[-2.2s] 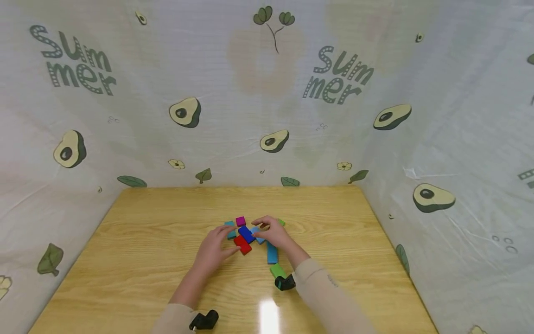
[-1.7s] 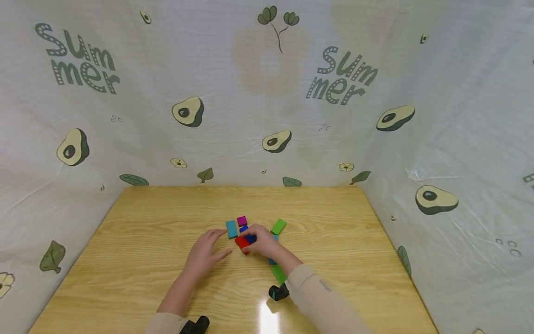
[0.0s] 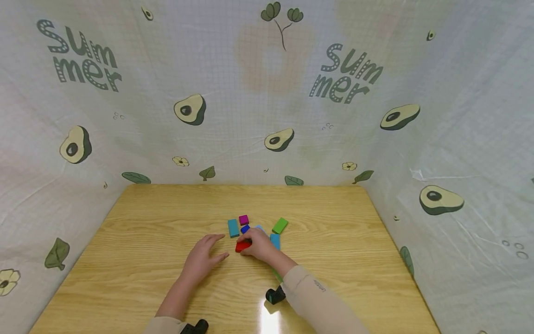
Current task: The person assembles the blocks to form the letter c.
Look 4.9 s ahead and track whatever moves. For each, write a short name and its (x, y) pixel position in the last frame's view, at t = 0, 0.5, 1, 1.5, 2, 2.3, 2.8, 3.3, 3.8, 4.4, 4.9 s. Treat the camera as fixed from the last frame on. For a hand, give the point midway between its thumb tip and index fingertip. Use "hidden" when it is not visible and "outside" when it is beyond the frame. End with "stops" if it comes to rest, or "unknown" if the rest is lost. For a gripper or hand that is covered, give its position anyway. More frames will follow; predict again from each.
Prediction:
red block: (243, 246) (254, 239) (272, 232) (288, 226) (297, 222) (298, 221) (297, 221) (296, 219) stops
left hand: (226, 247) (234, 246) (252, 245) (269, 243) (278, 241) stops
right hand: (238, 250) (247, 243) (267, 236) (283, 229) (292, 225) (295, 224) (294, 224) (293, 222) stops

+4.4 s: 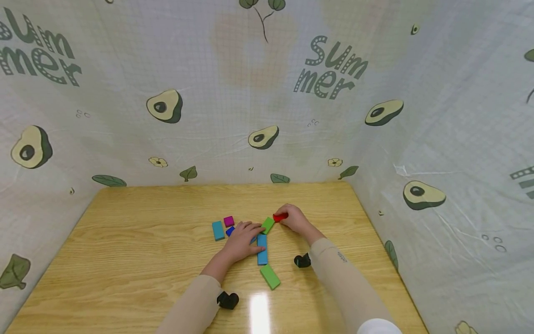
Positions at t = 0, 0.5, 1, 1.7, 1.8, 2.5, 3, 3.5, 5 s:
pale blue block: (247, 242) (247, 242) (247, 242) (247, 242) (247, 242) (247, 242) (247, 242) (247, 242) (258, 244)
right hand: (279, 220) (280, 218) (277, 214) (252, 226) (249, 229) (233, 241) (228, 243) (228, 244) (251, 243)

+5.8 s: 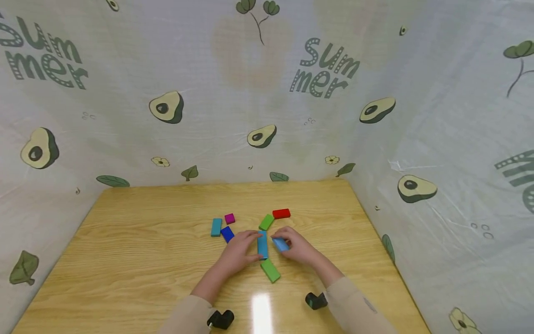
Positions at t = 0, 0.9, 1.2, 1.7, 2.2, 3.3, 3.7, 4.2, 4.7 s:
pale blue block: (281, 244) (293, 260) (294, 263) (292, 267) (293, 270) (293, 277) stops
right hand: (277, 247) (289, 264) (289, 267) (288, 272) (287, 274) (287, 282) stops

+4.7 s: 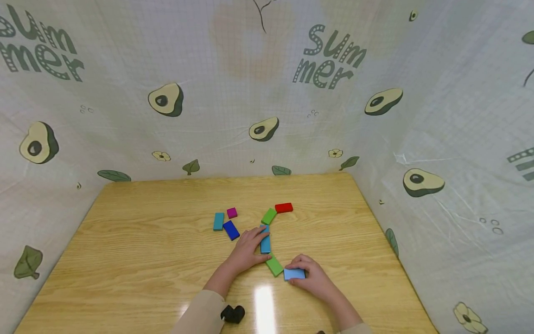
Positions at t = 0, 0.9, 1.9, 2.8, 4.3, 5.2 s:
right hand: (287, 279) (288, 278) (288, 278) (288, 277) (246, 233) (219, 229)

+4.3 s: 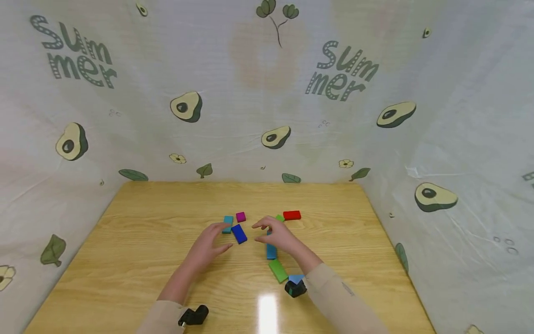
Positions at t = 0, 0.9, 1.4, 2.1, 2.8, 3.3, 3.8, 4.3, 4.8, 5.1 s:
teal block: (228, 224) (228, 224) (226, 225) (226, 227) (236, 223) (251, 222) (269, 220) (286, 220) (296, 220) (302, 220)
left hand: (231, 237) (213, 240) (211, 242) (211, 242) (221, 240) (235, 238) (251, 239) (265, 241) (277, 244) (281, 247)
right hand: (253, 236) (228, 231) (223, 230) (222, 231) (232, 226) (247, 224) (266, 222) (283, 221) (295, 222) (301, 222)

